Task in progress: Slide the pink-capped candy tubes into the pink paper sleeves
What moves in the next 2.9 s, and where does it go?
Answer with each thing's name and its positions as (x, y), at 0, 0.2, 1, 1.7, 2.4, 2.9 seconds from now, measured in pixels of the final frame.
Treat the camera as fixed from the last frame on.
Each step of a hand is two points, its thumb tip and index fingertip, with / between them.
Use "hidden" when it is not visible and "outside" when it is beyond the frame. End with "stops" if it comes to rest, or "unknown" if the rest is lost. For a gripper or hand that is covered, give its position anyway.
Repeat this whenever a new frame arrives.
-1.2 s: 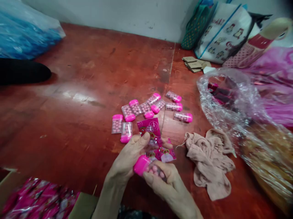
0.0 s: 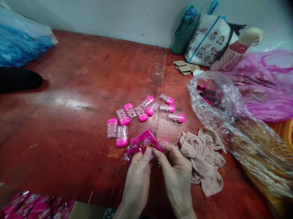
pink printed sleeve: (147, 142) (145, 146) (148, 158) (152, 161) (138, 151) (135, 150)
left hand: (151, 146)/(155, 149) (148, 147)/(142, 134) (142, 152)/(142, 157) (149, 166)/(148, 171) (135, 151)/(132, 149) (132, 148)/(129, 147)
right hand: (158, 153)/(157, 148) (155, 151)/(154, 154) (164, 156)/(158, 161) (161, 158)/(158, 156) (170, 159)/(171, 146) (171, 155)/(169, 143)

